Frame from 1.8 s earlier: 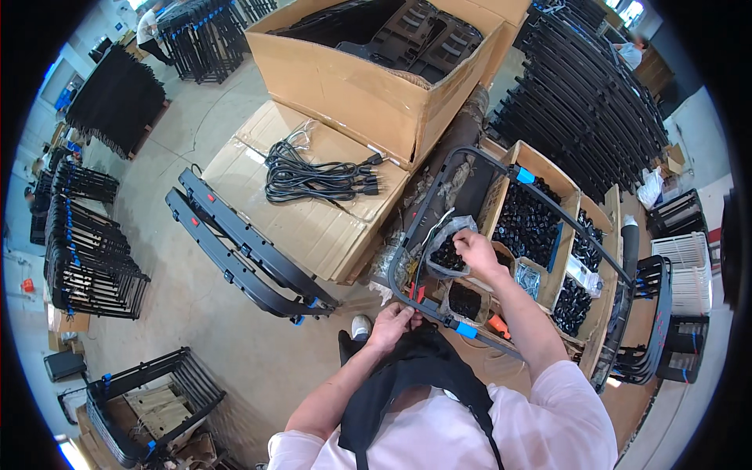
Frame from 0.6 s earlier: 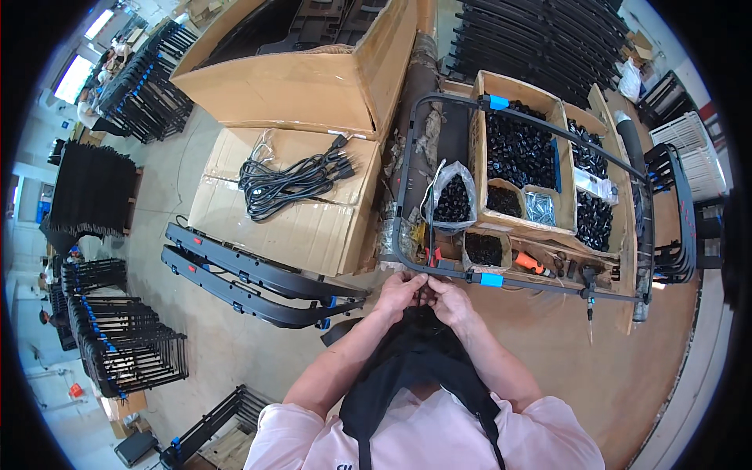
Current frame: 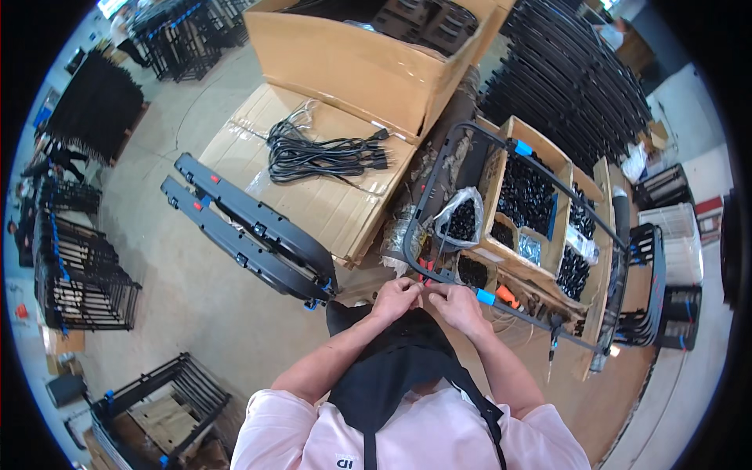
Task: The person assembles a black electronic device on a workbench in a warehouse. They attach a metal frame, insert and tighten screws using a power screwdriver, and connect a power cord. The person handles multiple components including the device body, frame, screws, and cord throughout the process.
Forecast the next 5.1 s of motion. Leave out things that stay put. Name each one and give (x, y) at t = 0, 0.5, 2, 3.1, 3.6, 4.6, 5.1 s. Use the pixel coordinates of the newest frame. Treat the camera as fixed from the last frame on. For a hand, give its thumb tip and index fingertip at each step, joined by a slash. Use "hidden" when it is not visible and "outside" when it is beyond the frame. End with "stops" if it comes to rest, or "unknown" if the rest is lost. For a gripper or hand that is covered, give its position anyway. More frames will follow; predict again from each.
red-handled pliers: (425, 266) (425, 266) (425, 266) (428, 319) (430, 319) (422, 312) (420, 315)
black power cord: (421, 288) (403, 281) (412, 290) (415, 295) (411, 286) (411, 296) (411, 296)
left hand: (421, 285)/(420, 294) (417, 288)/(416, 289) (410, 293)/(409, 294) (412, 294)/(415, 300) (407, 289)/(408, 290) (439, 259)/(425, 253) (441, 256)/(428, 251)
right hand: (436, 293)/(431, 287) (424, 286)/(418, 279) (420, 306)/(424, 297) (424, 339)/(436, 313) (424, 339)/(437, 303) (405, 321)/(429, 293) (401, 323)/(430, 294)

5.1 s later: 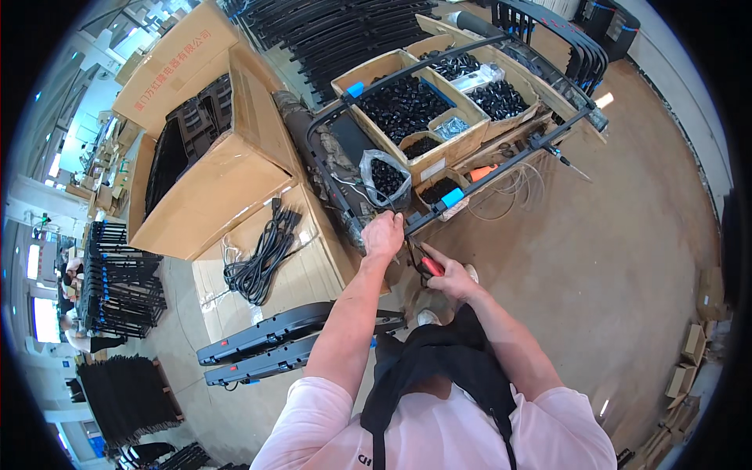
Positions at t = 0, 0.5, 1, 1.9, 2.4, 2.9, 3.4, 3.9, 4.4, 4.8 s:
red-handled pliers: (429, 264) (446, 261) (422, 238) (414, 234) stops
black vented plastic cover: (192, 132) (192, 132) (192, 132) (199, 140) (166, 128) (353, 143) (360, 180) (355, 178) (348, 176) (348, 176)
left hand: (399, 214)/(391, 223) (399, 216)/(391, 223) (398, 219)/(390, 221) (180, 189)/(178, 191) (135, 177)/(140, 187) (394, 194)/(393, 194) (374, 231)/(354, 229) (371, 232)/(352, 229) (462, 217)/(461, 217) (456, 202)/(445, 189)
right hand: (432, 283)/(426, 243) (458, 276)/(452, 266) (421, 264)/(426, 257) (491, 222)/(488, 214) (433, 153)/(426, 152) (353, 121)/(341, 135) (368, 173)/(369, 174) (379, 163)/(384, 161) (504, 209)/(507, 217) (475, 177)/(475, 187)

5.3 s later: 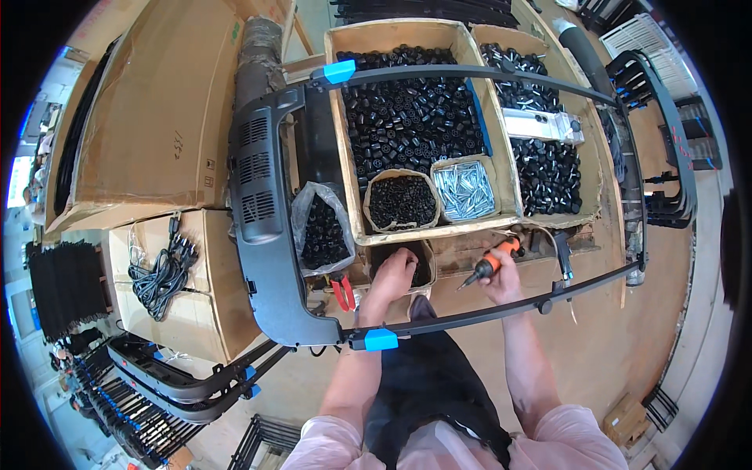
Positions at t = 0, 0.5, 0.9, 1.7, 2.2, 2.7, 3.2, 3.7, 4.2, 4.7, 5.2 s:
orange power screwdriver: (493, 261) (493, 333) (494, 392) (486, 356) (378, 368) (270, 287) (213, 222) (210, 218) (209, 218) (271, 259) (398, 364)
handful of small black screws: (407, 261) (402, 264) (404, 267) (382, 358) (333, 333) (296, 272) (282, 245) (284, 245) (294, 242) (313, 281) (353, 331)
left hand: (414, 266)/(411, 260) (406, 249)/(416, 252) (398, 248)/(413, 248) (383, 342)/(392, 337) (309, 308)/(327, 313) (274, 247)/(289, 243) (260, 228)/(277, 218) (265, 228)/(278, 221) (277, 225)/(292, 224) (299, 259)/(312, 254) (332, 306)/(349, 307)
right hand: (493, 249)/(486, 245) (485, 332)/(487, 313) (473, 388)/(490, 358) (461, 356)/(468, 311) (364, 362)/(356, 309) (281, 294)/(265, 238) (219, 241)/(213, 192) (216, 237)/(211, 196) (218, 236)/(209, 205) (273, 278)/(261, 213) (391, 362)/(382, 314)

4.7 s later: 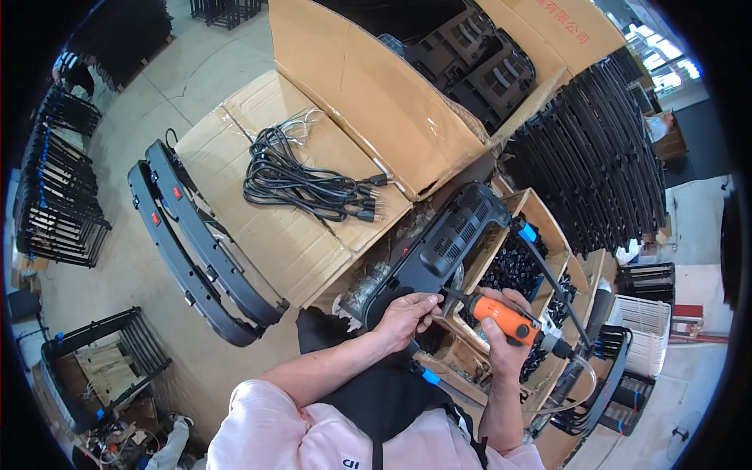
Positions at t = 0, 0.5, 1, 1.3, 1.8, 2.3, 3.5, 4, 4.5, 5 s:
orange power screwdriver: (508, 321) (487, 389) (465, 413) (450, 405) (435, 393) (449, 398) (415, 373) (420, 368) (439, 370) (436, 327)
handful of small black screws: (425, 315) (416, 359) (406, 386) (399, 381) (386, 375) (380, 371) (376, 369) (369, 359) (379, 342) (390, 336)
left hand: (432, 297)/(441, 301) (421, 337)/(428, 345) (411, 365)/(419, 372) (401, 362)/(412, 371) (395, 362)/(399, 365) (387, 352)/(394, 358) (384, 351)/(391, 359) (378, 340)/(384, 346) (385, 315)/(393, 323) (390, 312)/(405, 316)
right hand: (484, 321)/(505, 292) (467, 391)/(487, 367) (445, 414)/(461, 396) (431, 404)/(447, 385) (415, 391)/(426, 375) (426, 399)/(443, 375) (394, 372)/(402, 355) (397, 370)/(411, 348) (414, 370)/(436, 341) (411, 329)/(428, 300)

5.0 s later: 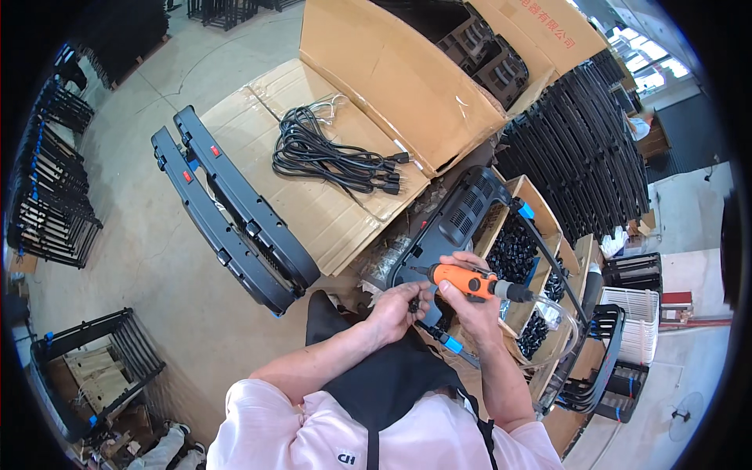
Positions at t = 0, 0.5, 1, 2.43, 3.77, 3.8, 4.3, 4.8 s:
orange power screwdriver: (466, 281) (442, 273) (471, 276) (549, 196) (556, 187) (556, 186) (539, 171) (532, 167)
handful of small black screws: (414, 305) (411, 312) (408, 304) (485, 262) (497, 206) (497, 206) (501, 219) (497, 226)
left hand: (413, 281)/(426, 286) (419, 295)/(422, 302) (412, 279)/(421, 288) (492, 243)/(497, 253) (494, 185)/(501, 191) (494, 185)/(501, 191) (496, 203)/(506, 209) (503, 211)/(509, 215)
right hand: (444, 285)/(458, 257) (423, 277)/(428, 256) (448, 282)/(459, 251) (539, 196)/(542, 184) (545, 187)/(547, 172) (544, 186)/(546, 171) (527, 173)/(530, 159) (520, 171)/(521, 162)

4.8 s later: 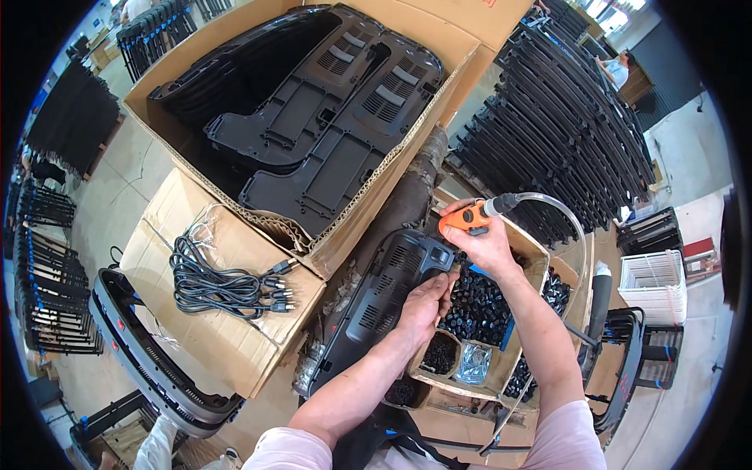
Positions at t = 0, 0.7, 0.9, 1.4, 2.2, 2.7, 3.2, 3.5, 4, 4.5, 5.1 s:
orange power screwdriver: (468, 217) (474, 250) (466, 265) (435, 262) (389, 247) (491, 396) outside (562, 453) (561, 390) (523, 327) (517, 327)
handful of small black screws: (439, 298) (418, 292) (412, 281) (410, 282) (398, 365) (381, 386) (404, 386) hidden hidden hidden hidden
handful of round black plastic caps: hidden hidden hidden hidden hidden hidden hidden hidden (450, 274) (457, 307) (450, 371)
left hand: (444, 277)/(455, 279) (407, 263)/(420, 269) (398, 255)/(411, 260) (394, 258)/(412, 261) (393, 344)/(409, 351) (380, 367)/(397, 375) (422, 381)/(415, 382) (448, 349)/(442, 351) (449, 282)/(451, 274) (462, 292)/(459, 295) (453, 363)/(458, 363)
right hand: (448, 231)/(450, 214) (456, 255)/(461, 220) (452, 268)/(457, 230) (430, 260)/(437, 223) (393, 251)/(396, 228) (470, 353)/(493, 317) (529, 462)/(551, 443) (528, 436)/(545, 420) (518, 385)/(527, 370) (489, 327)/(487, 323) (465, 359)/(464, 358)

